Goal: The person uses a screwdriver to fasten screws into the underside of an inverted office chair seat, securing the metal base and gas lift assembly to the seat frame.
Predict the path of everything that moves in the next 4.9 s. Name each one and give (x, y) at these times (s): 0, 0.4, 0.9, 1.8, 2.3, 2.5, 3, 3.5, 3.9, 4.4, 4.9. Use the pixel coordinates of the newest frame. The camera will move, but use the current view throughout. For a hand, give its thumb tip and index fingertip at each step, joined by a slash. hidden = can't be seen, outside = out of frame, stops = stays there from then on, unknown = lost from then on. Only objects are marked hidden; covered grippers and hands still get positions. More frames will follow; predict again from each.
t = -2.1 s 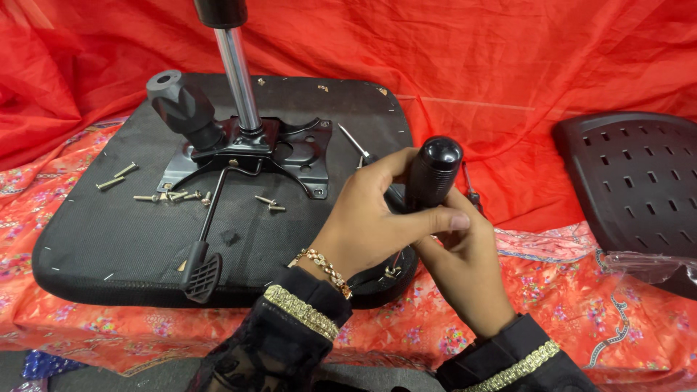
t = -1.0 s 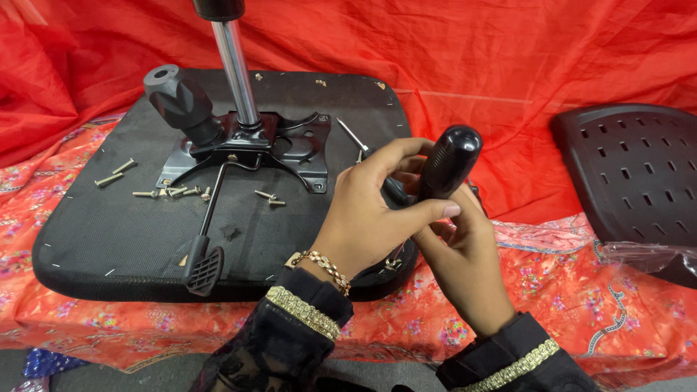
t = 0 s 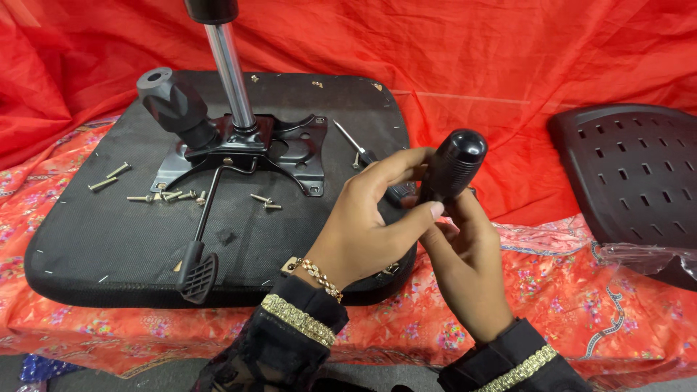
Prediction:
large black-handled screwdriver: (439, 189) (438, 199) (439, 195) (438, 194) (436, 195) (434, 191) (440, 189) (450, 189) (454, 195) (455, 195) (449, 192)
left hand: (437, 210)/(439, 153) (450, 223)/(445, 169) (447, 221)/(439, 160) (438, 214)/(438, 160) (434, 219)/(432, 158) (439, 212)/(431, 156) (435, 209)/(433, 153) (387, 196)/(407, 175) (383, 280)/(396, 265) (402, 281)/(386, 266) (390, 275)/(391, 257)
right hand: (418, 222)/(422, 183) (414, 227)/(432, 176) (407, 225)/(420, 177) (419, 225)/(429, 180) (416, 230)/(427, 190) (419, 225)/(418, 189) (422, 226)/(425, 182) (433, 213)/(429, 185) (418, 215)/(431, 186) (422, 206)/(432, 184) (420, 203)/(431, 174)

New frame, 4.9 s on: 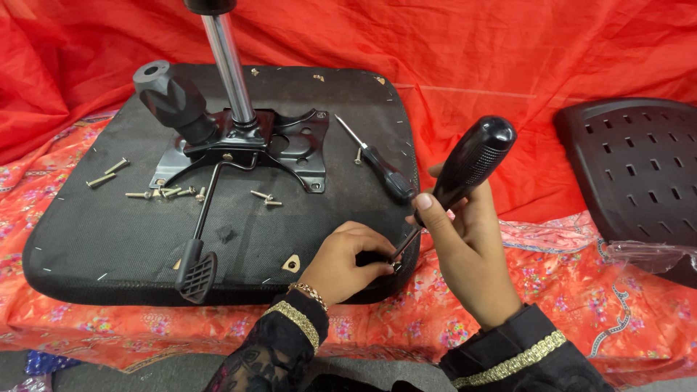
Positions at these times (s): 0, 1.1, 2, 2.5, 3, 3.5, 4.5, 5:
large black-handled screwdriver: (452, 187) (452, 186) (445, 180) (438, 180) (434, 181) (441, 182) (427, 174) (436, 174)
right hand: (422, 199)/(434, 169) (417, 206)/(430, 168) (428, 191)/(428, 181) (404, 202)/(420, 161) (401, 200)/(419, 165) (406, 193)/(419, 170) (403, 196)/(411, 167) (412, 181)/(426, 162)

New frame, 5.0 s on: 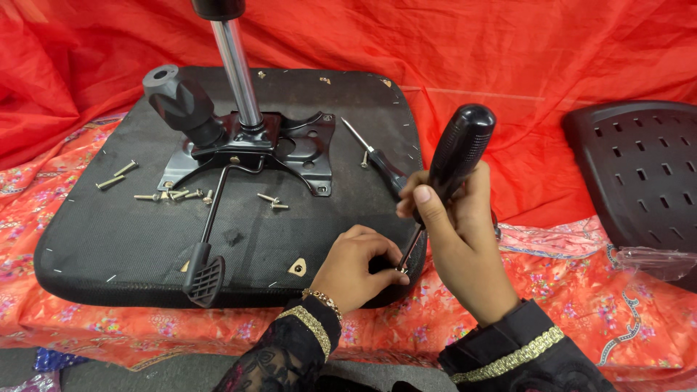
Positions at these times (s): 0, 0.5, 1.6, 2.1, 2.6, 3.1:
large black-handled screwdriver: (445, 180) (438, 182) (459, 174) (470, 175) (491, 165) (494, 174)
small metal screw: (401, 269) (399, 270) (401, 268) (400, 267) (385, 242) (290, 204)
left hand: (403, 279)/(393, 266) (403, 282)/(401, 263) (403, 285)/(404, 259) (403, 274)/(397, 260) (385, 245)/(389, 234) (288, 208)/(293, 192)
right hand: (421, 187)/(435, 168) (415, 193)/(429, 171) (435, 182)/(458, 167) (446, 178)/(470, 163) (463, 166)/(491, 149) (468, 174)/(491, 157)

